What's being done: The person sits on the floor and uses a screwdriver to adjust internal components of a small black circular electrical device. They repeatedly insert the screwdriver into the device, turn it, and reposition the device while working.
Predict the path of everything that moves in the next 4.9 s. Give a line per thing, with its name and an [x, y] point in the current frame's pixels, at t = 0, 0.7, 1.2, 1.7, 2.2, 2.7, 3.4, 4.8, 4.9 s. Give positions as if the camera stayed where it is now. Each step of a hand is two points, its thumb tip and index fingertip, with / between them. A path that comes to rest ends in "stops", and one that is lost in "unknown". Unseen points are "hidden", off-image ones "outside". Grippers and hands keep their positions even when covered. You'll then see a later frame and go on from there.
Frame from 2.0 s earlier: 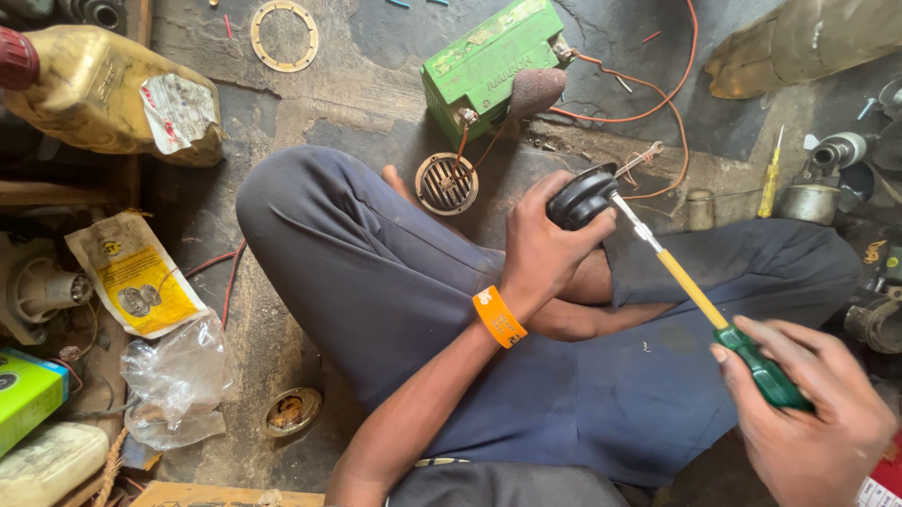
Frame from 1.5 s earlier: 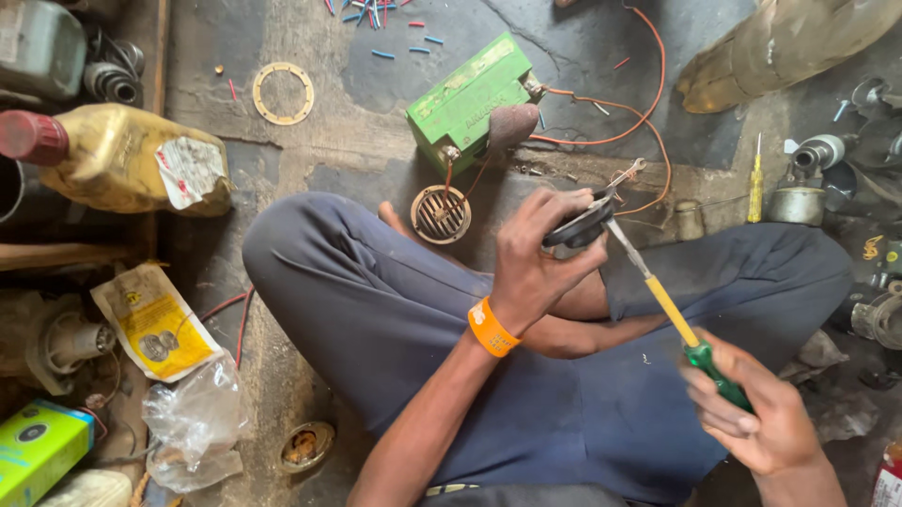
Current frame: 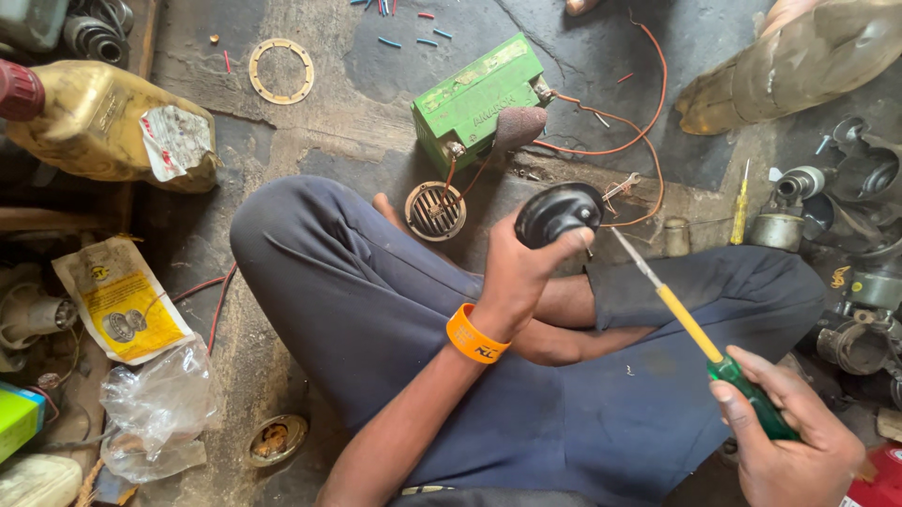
black round horn housing: [560, 215] [558, 218] [559, 220] [564, 229] [529, 188] [562, 188] [581, 217] [556, 217] [557, 214]
green-handled screwdriver with yellow shaft: [700, 338] [690, 324] [690, 320] [690, 321] [641, 236] [605, 132] stops
left hand: [587, 236]/[579, 208] [592, 237]/[583, 209] [593, 239]/[581, 217] [589, 241]/[571, 219] [538, 190]/[537, 169] [565, 206]/[564, 178] [584, 242]/[590, 205] [567, 229]/[567, 214] [567, 227]/[567, 213]
right hand: [719, 384]/[737, 351] [713, 362]/[731, 337] [714, 359]/[732, 339] [742, 348]/[731, 333] [656, 280]/[647, 269] [599, 222]/[600, 204] [614, 221]/[626, 219] [593, 225]/[596, 214] [592, 224]/[595, 214]

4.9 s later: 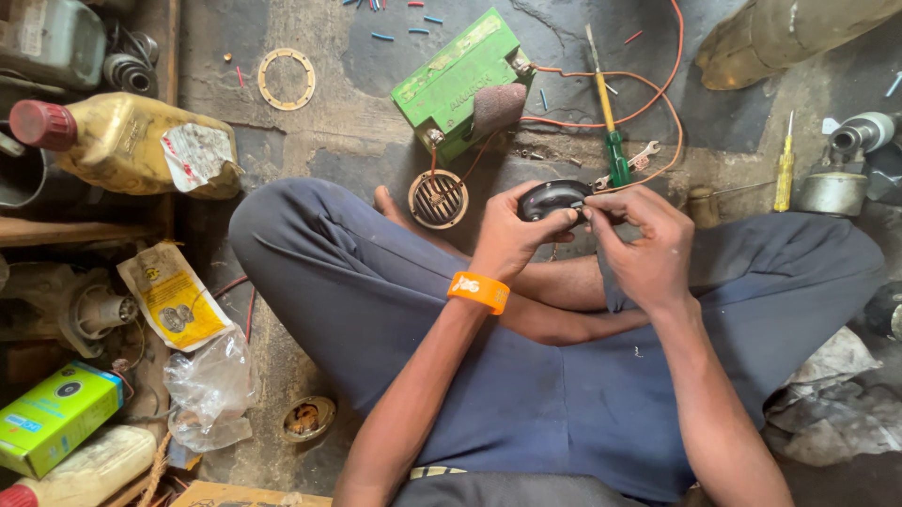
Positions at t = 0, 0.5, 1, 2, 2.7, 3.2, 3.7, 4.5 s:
black round horn housing: [554, 201] [537, 196] [536, 194] [536, 194] [538, 198] [536, 192] [532, 190] [529, 182]
green-handled screwdriver with yellow shaft: [606, 107] [610, 102] [698, 197] [620, 264] [623, 264] [620, 264] [631, 270] [627, 262]
orange battery lead wire: [681, 141] [681, 141] [687, 174] [713, 164] stops
left hand: [569, 214]/[570, 199] [542, 187]/[549, 177] [538, 184]/[548, 178] [545, 186]/[553, 181] [545, 187]/[553, 181] [551, 195]/[549, 184] [547, 188]/[541, 169] [549, 184]/[542, 163]
right hand: [590, 211]/[590, 199] [614, 139]/[632, 128] [710, 264]/[726, 213] [666, 306]/[667, 269] [668, 303]/[669, 274] [664, 306]/[661, 270] [660, 310]/[667, 306] [646, 300]/[652, 302]

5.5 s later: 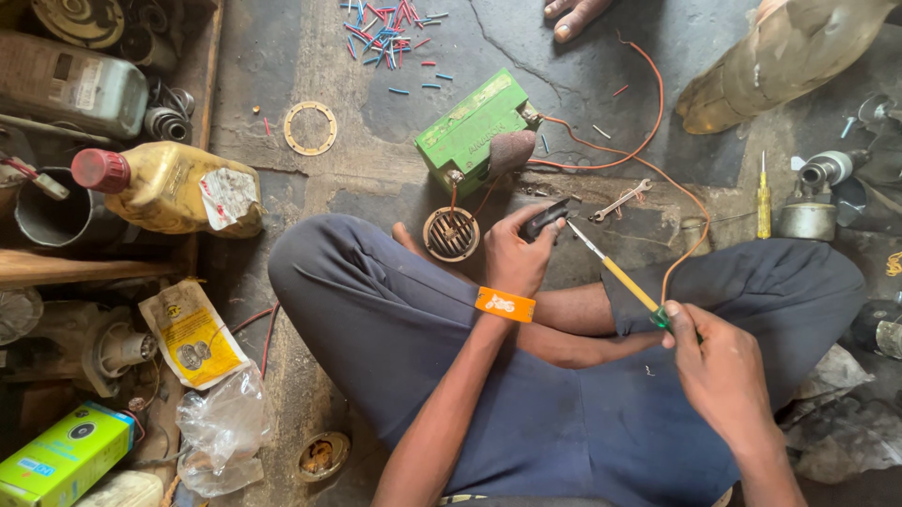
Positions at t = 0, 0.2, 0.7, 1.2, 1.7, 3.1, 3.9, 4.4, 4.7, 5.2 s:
green-handled screwdriver with yellow shaft: [630, 284] [628, 285] [625, 281] [628, 284] [632, 288] [635, 301] [628, 303] stops
left hand: [558, 219]/[553, 204] [559, 219]/[552, 203] [556, 218]/[547, 204] [561, 232]/[551, 203] [564, 238]/[552, 210] [566, 243]/[561, 228] stops
right hand: [668, 314]/[668, 328] [647, 320]/[665, 319] [645, 316]/[667, 316] [653, 321]/[663, 318] [658, 322]/[659, 331] [654, 337]/[665, 309] [654, 336]/[650, 323] [656, 335]/[645, 335] stops

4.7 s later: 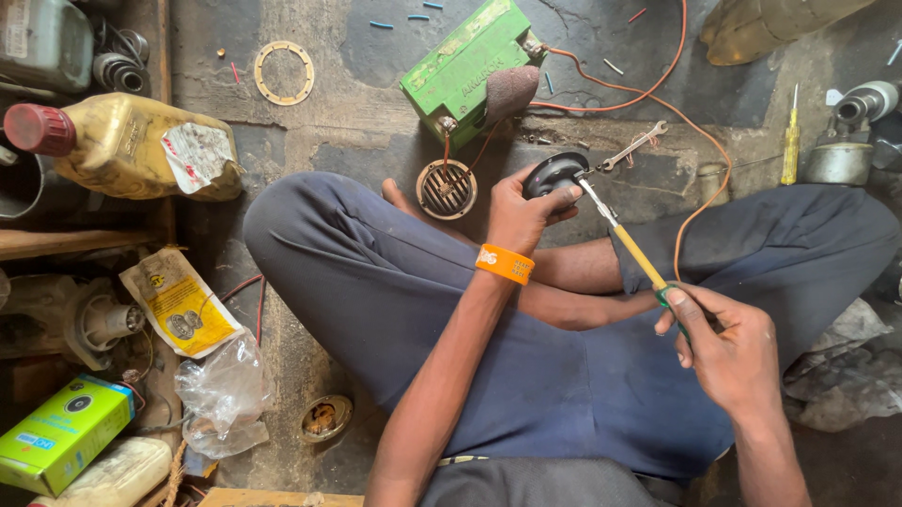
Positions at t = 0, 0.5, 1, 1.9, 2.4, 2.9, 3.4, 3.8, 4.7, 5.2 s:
black round horn housing: [557, 176] [555, 177] [557, 182] [565, 171] [566, 172] [564, 162] [580, 165] [574, 185] [529, 166] [542, 174]
green-handled screwdriver with yellow shaft: [644, 263] [643, 261] [634, 259] [621, 256] [624, 257] [625, 258] [553, 202] [543, 203] stops
left hand: [576, 191]/[572, 172] [576, 190]/[571, 173] [578, 194]/[564, 164] [581, 186]/[573, 151] [582, 185]/[577, 148] [575, 180]/[571, 139] [574, 195]/[584, 166] [580, 209]/[576, 178] [528, 171]/[518, 156] [535, 171]/[532, 161]
right hand: [671, 293]/[657, 292] [673, 292]/[656, 292] [650, 299]/[661, 292] [641, 299]/[632, 280] [630, 306]/[636, 288] [646, 292]/[609, 289] [560, 235]/[567, 196] [634, 174]/[604, 176] [647, 167]/[645, 157] [588, 193]/[591, 183]

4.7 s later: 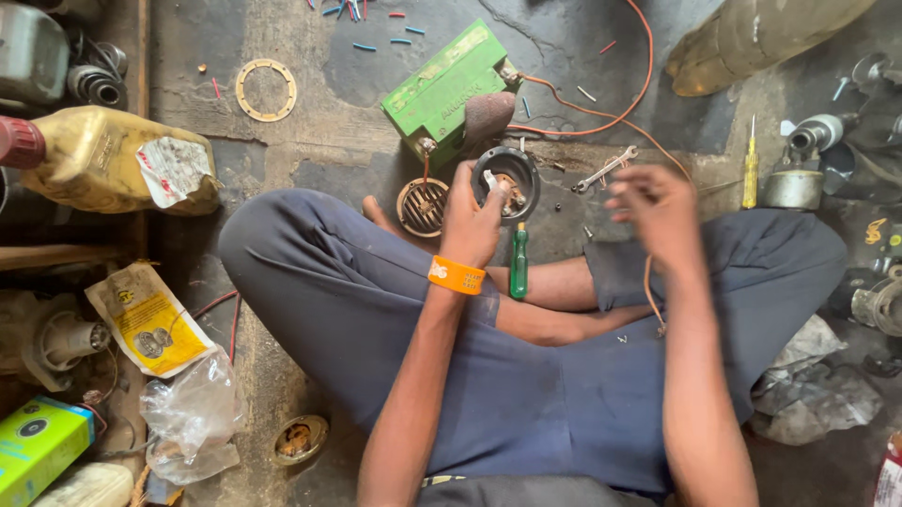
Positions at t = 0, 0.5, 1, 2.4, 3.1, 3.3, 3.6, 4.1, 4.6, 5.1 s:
black round horn housing: [505, 183] [518, 191] [482, 185] [531, 199] [536, 202] stops
left hand: [504, 187]/[494, 173] [511, 188]/[508, 179] [476, 186]/[467, 182] [526, 202]/[514, 195] [526, 204]/[517, 195] [528, 201]/[519, 190] stops
right hand: [615, 185]/[613, 176] [561, 210]/[564, 200] [691, 150]/[692, 144] [549, 216]/[553, 208] [554, 211]/[554, 198] [553, 209]/[556, 197] [553, 206]/[555, 193] [552, 209]/[549, 198] [556, 210]/[558, 195] [554, 211]/[558, 200]

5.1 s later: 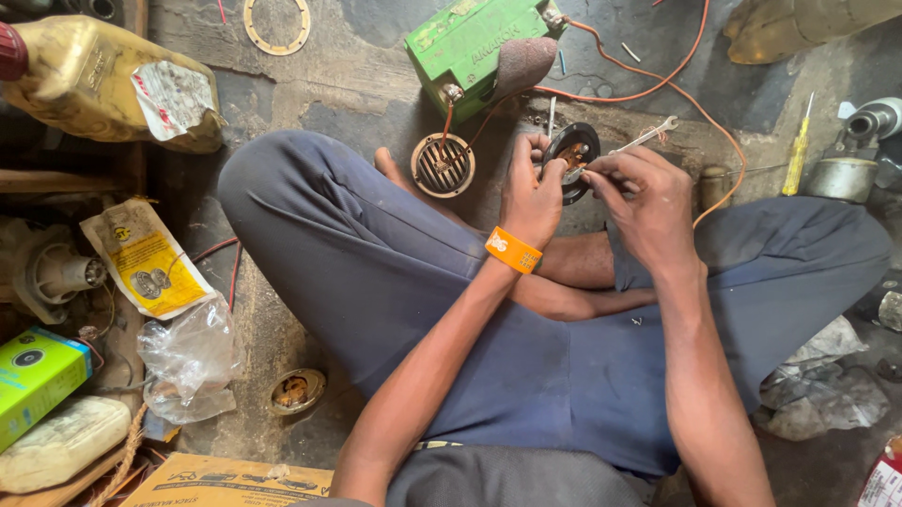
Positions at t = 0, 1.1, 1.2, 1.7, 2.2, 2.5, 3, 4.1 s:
left hand: [559, 160]/[550, 148] [552, 156]/[545, 148] [551, 157]/[545, 148] [558, 156]/[548, 149] [557, 157]/[548, 151] [555, 157]/[549, 152] [575, 179]/[555, 144] [578, 185]/[560, 146]
right hand: [588, 176]/[593, 164] [597, 176]/[595, 159] [597, 175]/[595, 158] [596, 178]/[596, 161] [599, 176]/[600, 161] [598, 175]/[601, 162] [609, 166]/[609, 153] [606, 167]/[609, 152]

